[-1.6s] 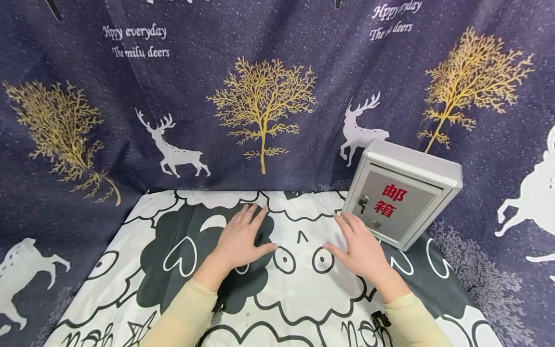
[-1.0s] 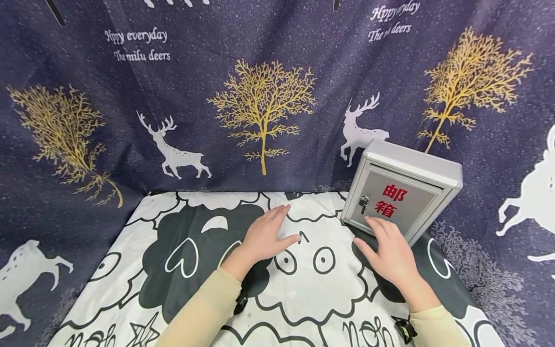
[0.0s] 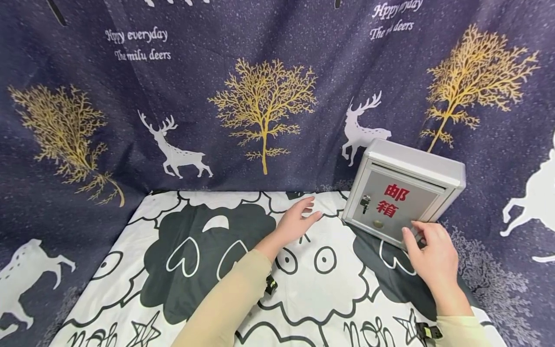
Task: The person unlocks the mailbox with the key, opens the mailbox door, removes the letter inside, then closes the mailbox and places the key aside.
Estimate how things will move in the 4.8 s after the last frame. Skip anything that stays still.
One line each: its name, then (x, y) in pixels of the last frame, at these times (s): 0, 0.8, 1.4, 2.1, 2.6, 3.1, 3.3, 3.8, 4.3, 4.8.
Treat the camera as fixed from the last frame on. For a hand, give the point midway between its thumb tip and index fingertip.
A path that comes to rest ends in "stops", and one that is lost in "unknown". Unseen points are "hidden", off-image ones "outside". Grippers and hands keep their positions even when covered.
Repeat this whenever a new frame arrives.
silver metal mailbox: (403, 195) (403, 195) (403, 195) (403, 194) (404, 194) (403, 194) (401, 195) (385, 193) (361, 190) (334, 187)
left hand: (318, 205) (332, 195) (347, 192) (353, 188) (355, 185) (354, 185) (352, 187) (335, 189) (315, 188) (290, 189)
right hand: (410, 228) (433, 225) (430, 221) (432, 217) (434, 216) (433, 217) (431, 218) (414, 215) (391, 209) (365, 204)

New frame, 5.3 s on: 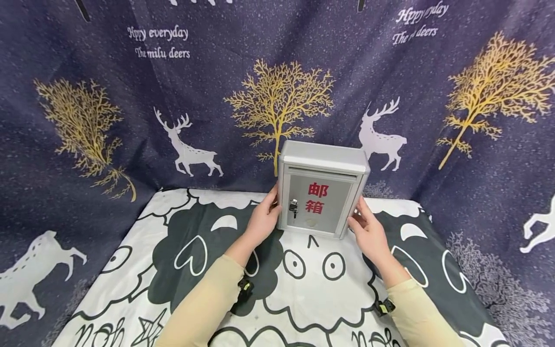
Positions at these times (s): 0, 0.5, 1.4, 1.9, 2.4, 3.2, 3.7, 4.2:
silver metal mailbox: (322, 189) (308, 188) (302, 186) stops
bunch of black-headed keys: (293, 208) (293, 208) (293, 208) (293, 208) (293, 208) (293, 208) (293, 208) (279, 206)
left hand: (279, 193) (266, 194) (261, 196) stops
right hand: (353, 206) (340, 202) (336, 201) (335, 199) (336, 202) (288, 216) (278, 210) (276, 210)

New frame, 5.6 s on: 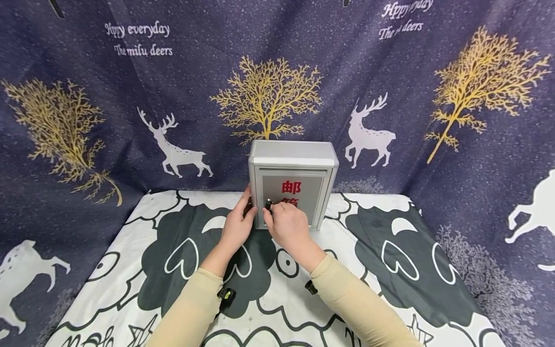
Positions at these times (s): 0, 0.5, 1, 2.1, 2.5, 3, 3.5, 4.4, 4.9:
bunch of black-headed keys: (268, 206) (269, 207) (267, 210) (265, 214) (266, 219) (270, 228) (279, 240) (303, 256) (317, 259)
right hand: (267, 210) (265, 210) (264, 208) (264, 210) (266, 215) (271, 226) (282, 237) (304, 251) (317, 255)

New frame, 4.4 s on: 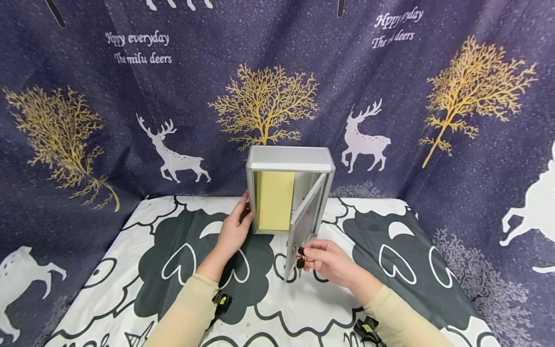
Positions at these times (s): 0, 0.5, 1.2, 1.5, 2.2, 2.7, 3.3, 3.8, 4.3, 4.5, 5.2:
bunch of black-headed keys: (300, 259) (314, 263) (325, 264) (332, 265) stops
left hand: (249, 202) (249, 201) (249, 202) (249, 202) (238, 191) (261, 202) (271, 205) (271, 204) (274, 201) stops
right hand: (301, 254) (314, 259) (326, 260) (331, 259) stops

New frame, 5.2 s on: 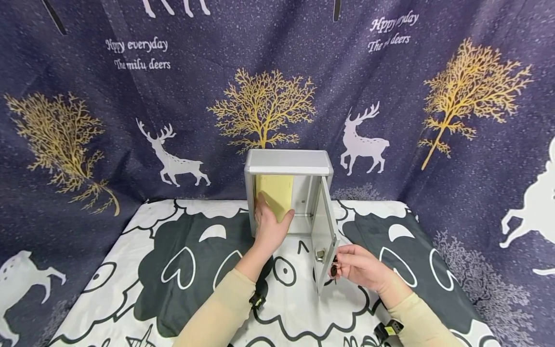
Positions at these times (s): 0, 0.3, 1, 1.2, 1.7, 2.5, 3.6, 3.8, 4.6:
yellow envelope: (276, 198) (275, 198) (278, 202) (279, 202) (283, 204) (284, 205) (276, 215) (270, 217) (238, 215)
left hand: (274, 201) (274, 200) (271, 198) (269, 198) (273, 202) (273, 206) (262, 219) (255, 220) (225, 219)

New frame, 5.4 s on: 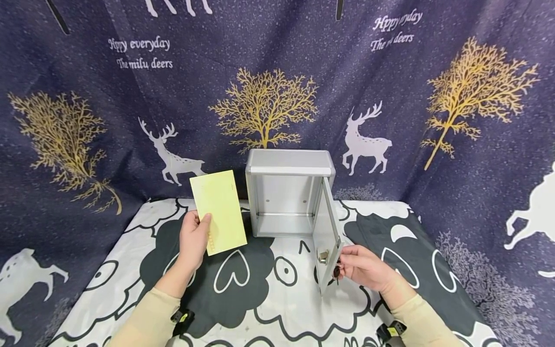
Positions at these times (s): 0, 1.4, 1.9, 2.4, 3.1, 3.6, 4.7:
yellow envelope: (219, 212) (215, 228) (215, 232) stops
left hand: (207, 215) (203, 225) (202, 230) (206, 230) (205, 228) (219, 218) (247, 200)

